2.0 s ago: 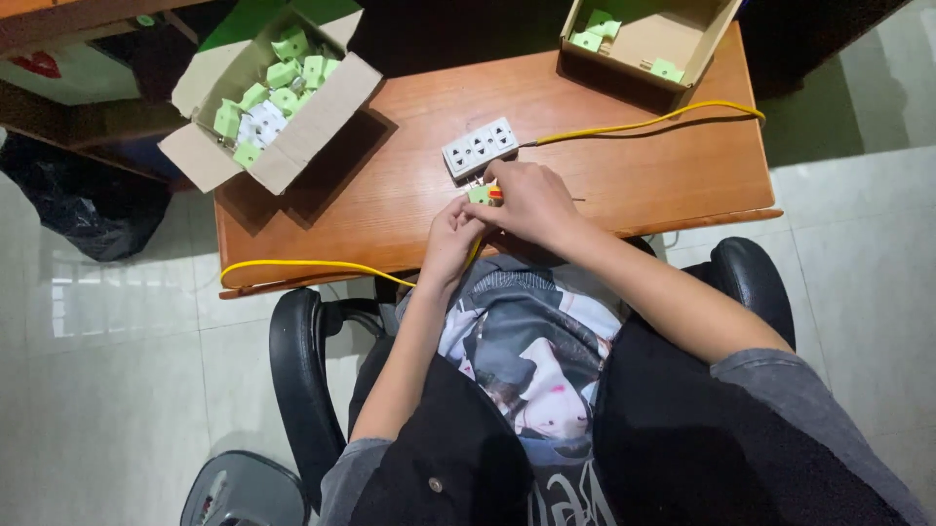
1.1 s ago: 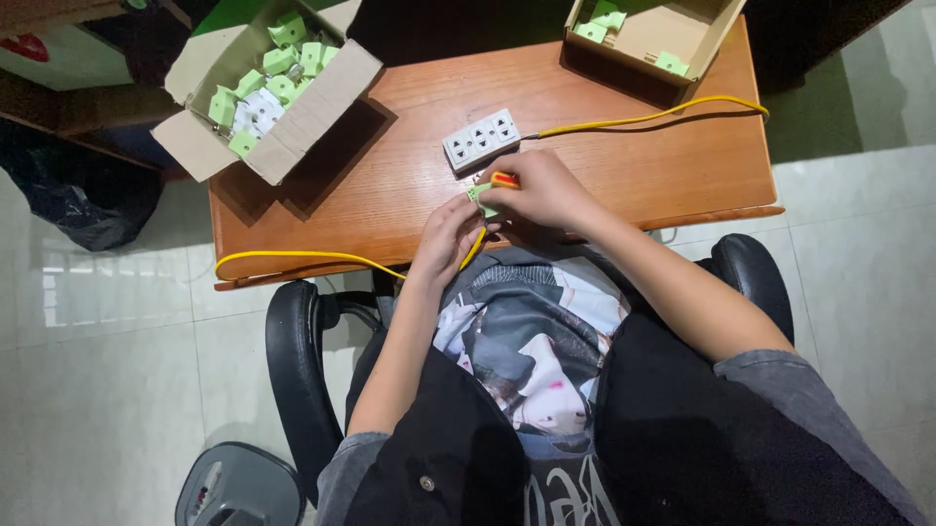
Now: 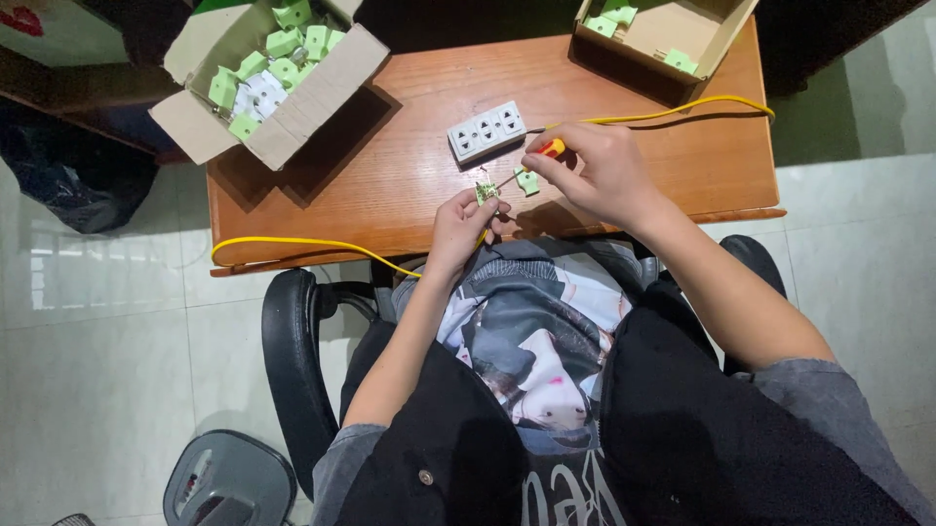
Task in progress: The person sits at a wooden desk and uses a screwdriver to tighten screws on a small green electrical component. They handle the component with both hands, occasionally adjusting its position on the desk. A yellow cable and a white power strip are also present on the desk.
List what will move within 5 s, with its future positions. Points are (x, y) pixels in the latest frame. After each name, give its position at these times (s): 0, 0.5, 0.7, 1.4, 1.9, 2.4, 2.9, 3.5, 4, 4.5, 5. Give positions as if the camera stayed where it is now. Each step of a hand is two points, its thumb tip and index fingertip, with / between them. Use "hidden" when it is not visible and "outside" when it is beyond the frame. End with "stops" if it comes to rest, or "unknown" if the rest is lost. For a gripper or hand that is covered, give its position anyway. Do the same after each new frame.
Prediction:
yellow and red screwdriver: (543, 152) (540, 164) (536, 164) (539, 162) (528, 177) (509, 190) (512, 180) (517, 190) stops
right hand: (528, 158)/(530, 150) (527, 171)/(526, 159) (525, 172)/(523, 162) (523, 163)/(526, 158) (520, 183)/(517, 174) (516, 178)/(531, 166) (525, 184)/(529, 171) (528, 191)/(528, 181) (528, 192)/(530, 179) (528, 189)/(531, 178) (540, 181)/(533, 162)

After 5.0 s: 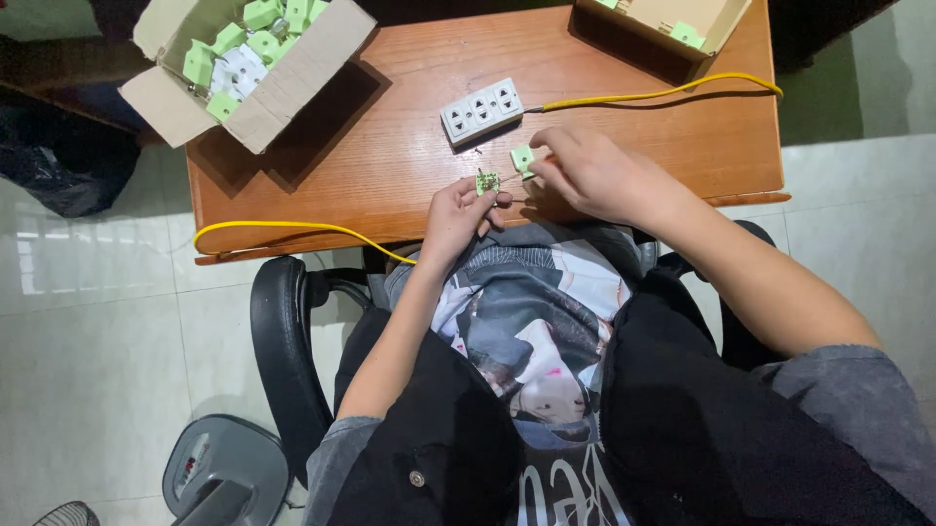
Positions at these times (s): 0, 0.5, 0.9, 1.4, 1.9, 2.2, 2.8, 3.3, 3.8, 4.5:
yellow and red screwdriver: (521, 174) (516, 180) (510, 184) (507, 187) (530, 169) (546, 147) (526, 142) (516, 147) (519, 161) (527, 157)
yellow cable: (307, 225) (308, 225) (308, 224) (308, 225) (308, 224) (311, 223) (315, 220) (328, 216) (324, 215) (311, 221)
left hand: (495, 193)/(497, 181) (497, 192)/(498, 179) (496, 192)/(498, 179) (498, 191)/(498, 175) (499, 192)/(498, 176) (492, 190)/(500, 170) (485, 191)/(496, 172) (454, 176)/(462, 161) (500, 204)/(486, 206) (446, 168)/(420, 174)
right hand: (540, 165)/(532, 144) (527, 184)/(530, 171) (532, 196)/(529, 183) (534, 200)/(531, 199) (534, 177)/(534, 161) (529, 155)/(542, 165) (499, 176)/(526, 165) (504, 167)/(522, 159) (522, 178)/(533, 173) (519, 172)/(535, 170)

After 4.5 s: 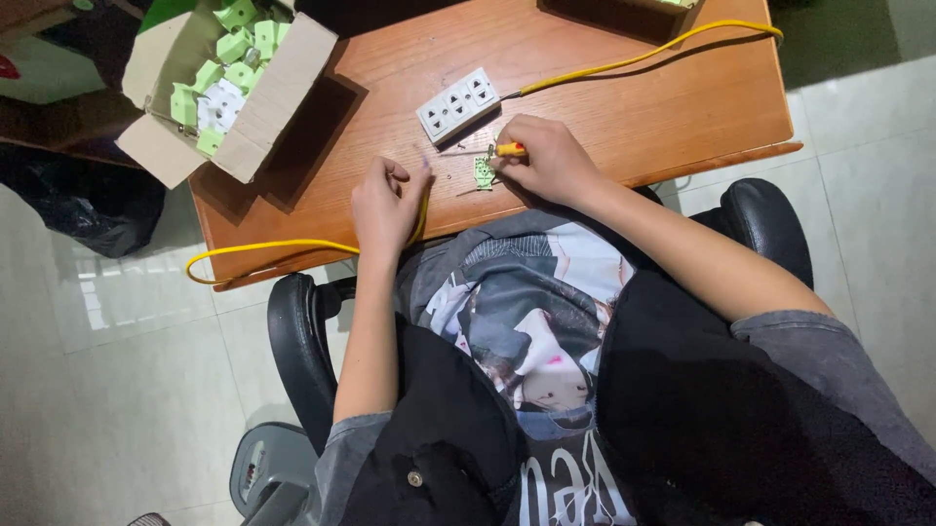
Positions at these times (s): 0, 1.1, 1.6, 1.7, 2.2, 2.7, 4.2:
yellow and red screwdriver: (505, 149) (506, 154) (510, 151) (511, 153) (510, 162) (502, 179) (531, 133)
left hand: (427, 171)/(402, 181) (481, 189)/(480, 176) (479, 189)/(477, 172) (480, 189)/(478, 172) (478, 190)/(478, 176) (478, 188)/(477, 177) (464, 187)/(467, 165)
right hand: (500, 165)/(514, 161) (498, 165)/(512, 162) (508, 165)/(522, 161) (510, 166)/(522, 162) (506, 167)/(515, 165) (517, 172)/(508, 173) (504, 162)/(524, 161)

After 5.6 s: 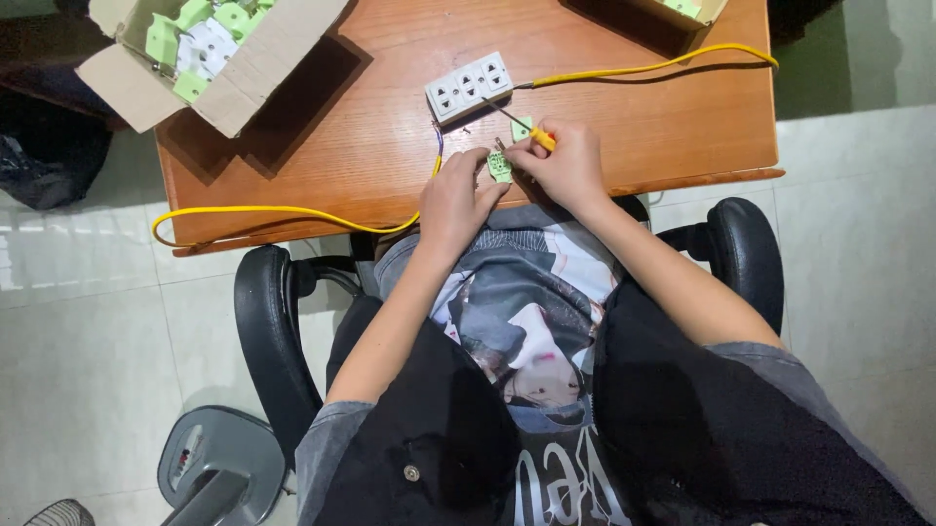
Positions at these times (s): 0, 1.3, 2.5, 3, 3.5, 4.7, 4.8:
yellow and red screwdriver: (538, 136) (519, 148) (521, 151) (517, 158) (519, 134) (540, 161) (540, 161)
left hand: (506, 190)/(486, 151) (513, 188)/(494, 159) (466, 193)/(473, 153) (485, 187)/(495, 147) (501, 191)/(479, 150) (491, 166)/(496, 156) (492, 165)/(499, 157)
right hand: (517, 153)/(543, 159) (503, 154)/(522, 158) (498, 178)/(512, 173) (500, 184)/(526, 175) (501, 162)/(527, 156) (519, 184)/(538, 176) (520, 184)/(536, 175)

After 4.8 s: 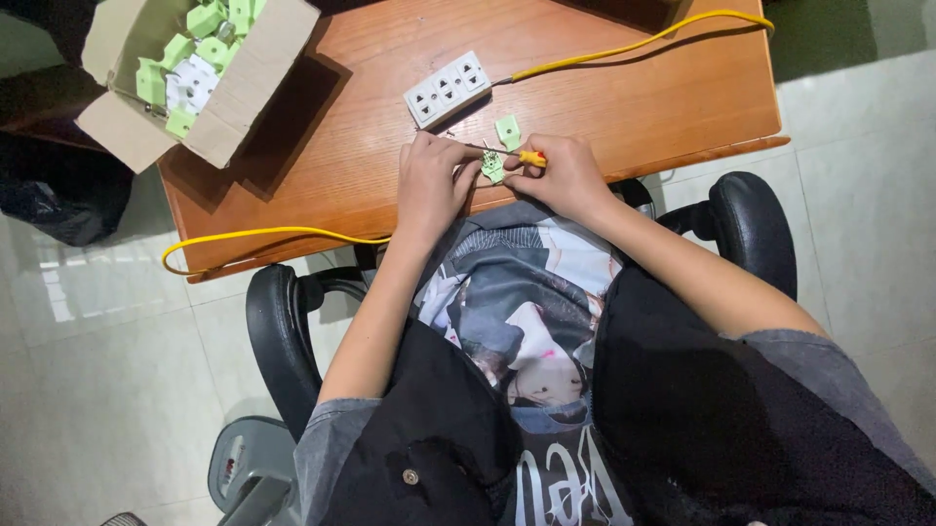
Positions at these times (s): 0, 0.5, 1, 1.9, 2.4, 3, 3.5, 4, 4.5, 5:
yellow and red screwdriver: (526, 156) (524, 161) (524, 161) (521, 157) (556, 114) (502, 114) (479, 137) (476, 126) (472, 114) hidden
left hand: (479, 165)/(484, 157) (479, 170)/(483, 166) (496, 189)/(482, 159) (488, 183)/(479, 137) (491, 180)/(447, 117) (491, 179)/(464, 126) (480, 179)/(470, 133) (480, 173)/(481, 157) (487, 174)/(478, 143) (481, 180)/(485, 150)
right hand: (509, 181)/(523, 171) (511, 180)/(521, 174) (511, 180)/(522, 175) (502, 177)/(515, 170) (539, 109)/(544, 119) (492, 130)/(502, 114) (476, 146)/(492, 128) (462, 143)/(501, 130) (478, 133)/(447, 115) (474, 148)/(516, 125)

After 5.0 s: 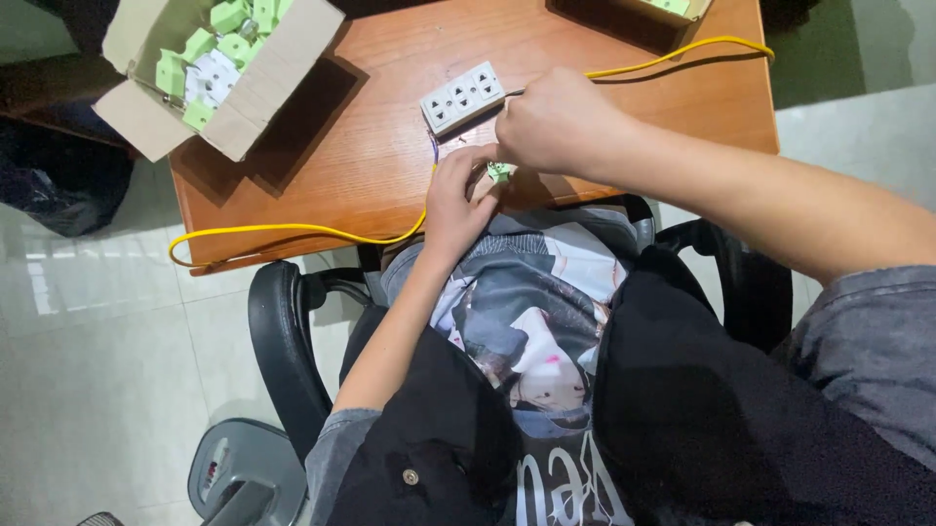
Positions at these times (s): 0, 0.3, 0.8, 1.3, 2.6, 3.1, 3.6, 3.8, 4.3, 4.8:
left hand: (493, 186)/(499, 156) (485, 160)/(490, 155) (502, 176)/(490, 147) stops
right hand: (488, 154)/(529, 135) (493, 149)/(500, 127) (468, 156)/(513, 140) (494, 141)/(496, 130) (508, 141)/(506, 129) (497, 150)/(494, 132) (493, 145)/(508, 134) (508, 134)/(517, 119) (517, 140)/(527, 131) (518, 140)/(528, 132)

